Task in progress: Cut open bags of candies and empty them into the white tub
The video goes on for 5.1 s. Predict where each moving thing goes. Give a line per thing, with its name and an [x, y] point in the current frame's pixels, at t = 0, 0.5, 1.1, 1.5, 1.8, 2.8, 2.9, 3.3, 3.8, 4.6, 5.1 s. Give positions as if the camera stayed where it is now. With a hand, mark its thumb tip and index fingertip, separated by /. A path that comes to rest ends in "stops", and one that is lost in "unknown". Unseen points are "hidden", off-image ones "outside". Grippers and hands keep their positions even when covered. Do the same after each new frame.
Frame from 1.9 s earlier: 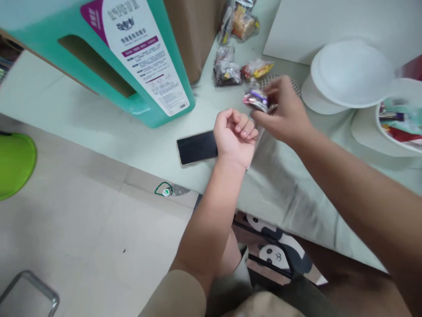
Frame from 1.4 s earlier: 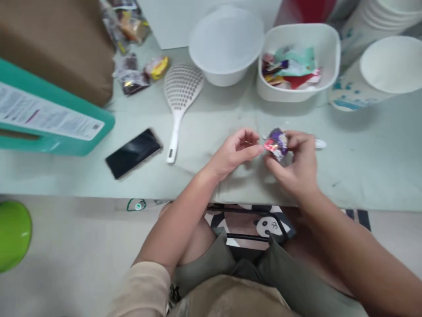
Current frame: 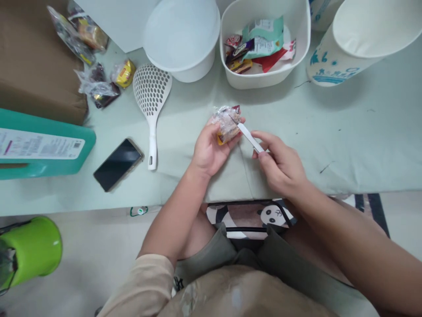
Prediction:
clear plastic candy bag: [226, 124] [225, 122] [197, 110] [185, 110] [210, 112] [247, 135] [247, 139] [248, 148] [221, 138] [243, 150] [232, 130]
white utility knife: [254, 143] [244, 139] [237, 153] [270, 127] [286, 119] [296, 124] stops
bunch of yellow, purple and red wrapped candies: [227, 128] [226, 125] [199, 113] [187, 113] [212, 116] [247, 137] [246, 141] [246, 148] [218, 131] [241, 151] [233, 135]
left hand: [224, 120]/[229, 111] [223, 118]/[224, 107] [190, 104]/[184, 90] [176, 104]/[173, 89] [202, 106]/[198, 94] [253, 138]/[254, 121] [253, 139]/[255, 134] [251, 139]/[253, 146] [200, 112]/[221, 108] [248, 149]/[250, 143] [230, 127]/[243, 125]
right hand: [257, 153]/[246, 135] [251, 153]/[236, 132] [247, 160]/[230, 146] [274, 138]/[271, 126] [281, 132]/[283, 119] [255, 135]/[263, 144] [252, 136]/[256, 133] [257, 133]/[254, 141] [233, 169]/[232, 172] [259, 131]/[262, 144] [284, 112]/[281, 131]

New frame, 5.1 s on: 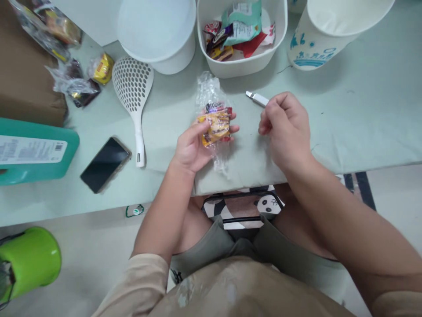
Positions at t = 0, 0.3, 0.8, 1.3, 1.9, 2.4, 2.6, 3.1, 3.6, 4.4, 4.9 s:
clear plastic candy bag: [215, 119] [227, 119] [234, 131] [228, 123] [223, 121] [223, 115] [222, 121] [216, 115] [216, 126] [224, 144] [230, 126]
bunch of yellow, purple and red wrapped candies: [216, 124] [229, 126] [232, 132] [226, 127] [221, 123] [216, 121] [218, 124] [213, 115] [211, 123] [219, 135] [210, 126]
left hand: [211, 116]/[226, 114] [226, 115]/[236, 108] [231, 132]/[238, 114] [222, 114]/[225, 108] [210, 109]/[214, 101] [204, 107]/[213, 103] [219, 111]/[217, 103] [218, 116]/[203, 93] [213, 114]/[208, 101] [201, 111]/[223, 113] [190, 106]/[211, 105]
right hand: [263, 97]/[263, 118] [223, 130]/[240, 135] [234, 119]/[247, 134] [240, 108]/[250, 129] [235, 112]/[246, 132] [237, 113]/[244, 131] [226, 133]/[236, 137] [241, 122]/[244, 121] [232, 138]/[237, 132] [233, 127]/[234, 120] [262, 106]/[257, 108]

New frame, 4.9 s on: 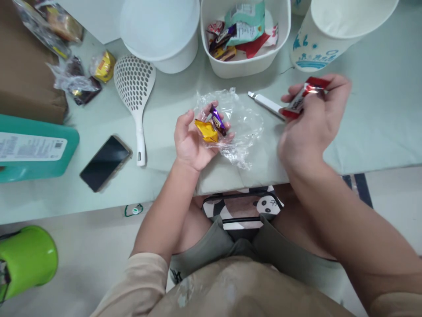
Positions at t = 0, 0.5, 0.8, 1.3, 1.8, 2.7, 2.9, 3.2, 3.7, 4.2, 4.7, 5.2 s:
clear plastic candy bag: [232, 126] [220, 116] [216, 119] [213, 128] [212, 130] [212, 127] [212, 126] [215, 123] [204, 114] [209, 129] [221, 101] [223, 107]
bunch of yellow, purple and red wrapped candies: [212, 126] [231, 135] [234, 131] [235, 134] [237, 132] [234, 135] [237, 136] [255, 117] [287, 87] [238, 28] stops
left hand: [192, 106]/[213, 105] [211, 118]/[229, 101] [211, 119]/[225, 99] [205, 120]/[217, 96] [190, 114]/[197, 87] [195, 117]/[211, 100] [195, 116]/[211, 98] [185, 114]/[199, 94] [170, 111]/[181, 86] [172, 109]/[193, 91] [194, 103]/[216, 114] [212, 109]/[222, 126]
right hand: [264, 106]/[258, 108] [218, 147]/[231, 125] [221, 146]/[233, 121] [224, 138]/[232, 125] [233, 128]/[241, 124] [232, 139]/[222, 131] [235, 136]/[226, 130] [257, 108]/[259, 106] [287, 64]/[288, 66] [248, 105]/[249, 86] [240, 121]/[240, 126] [246, 111]/[242, 115]

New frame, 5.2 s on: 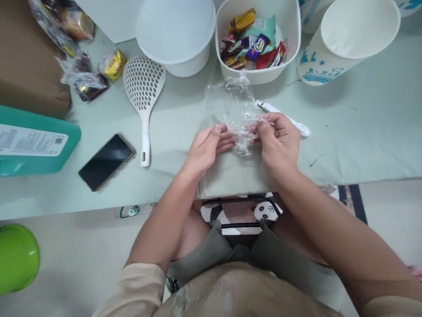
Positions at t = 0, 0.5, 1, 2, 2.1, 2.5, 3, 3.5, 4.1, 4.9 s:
clear plastic candy bag: [235, 113] [234, 114] [235, 114] [249, 117] [247, 115] [250, 117] [245, 126] [237, 119] [256, 126] [240, 119]
left hand: [224, 114]/[230, 130] [234, 123]/[231, 142] [228, 118]/[227, 135] [252, 138]/[236, 138] [249, 136]/[241, 137] [224, 119]/[217, 129] [238, 122]/[237, 137] [233, 125]/[228, 137] [233, 125]/[222, 140] [201, 101]/[210, 131]
right hand: [258, 118]/[252, 122] [257, 116]/[254, 123] [262, 113]/[261, 126] [253, 129]/[260, 140] [253, 129]/[261, 139] [268, 128]/[275, 135] [264, 136]/[271, 145] [277, 111]/[267, 116] [307, 94]/[288, 115] [267, 108]/[258, 127]

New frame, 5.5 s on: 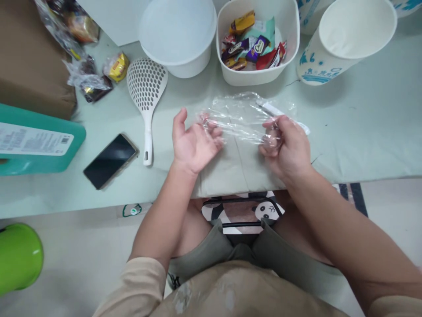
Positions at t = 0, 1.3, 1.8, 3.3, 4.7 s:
clear plastic candy bag: [243, 119] [224, 140] [216, 127] [241, 136] [234, 162]
left hand: [184, 95]/[206, 128] [191, 155]/[222, 142] [194, 160]/[211, 111] [211, 116]/[240, 137] [203, 159]/[222, 166]
right hand: [285, 105]/[266, 128] [284, 107]/[279, 116] [259, 124]/[247, 127] [277, 105]/[282, 121] [258, 133]/[267, 134]

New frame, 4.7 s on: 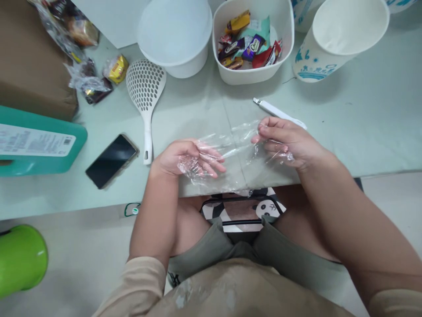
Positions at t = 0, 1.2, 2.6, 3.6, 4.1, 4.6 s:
clear plastic candy bag: [231, 158] [234, 128] [233, 131] [229, 130] [229, 127] [228, 120]
left hand: [200, 157]/[219, 163] [199, 134]/[222, 124] [204, 117]/[207, 127] [184, 118]/[194, 132] [182, 109]/[201, 122] [203, 117]/[187, 101]
right hand: [253, 129]/[263, 131] [261, 109]/[260, 115] [271, 103]/[262, 116] [282, 106]/[272, 129] [262, 124]/[266, 122] [258, 121]/[266, 106]

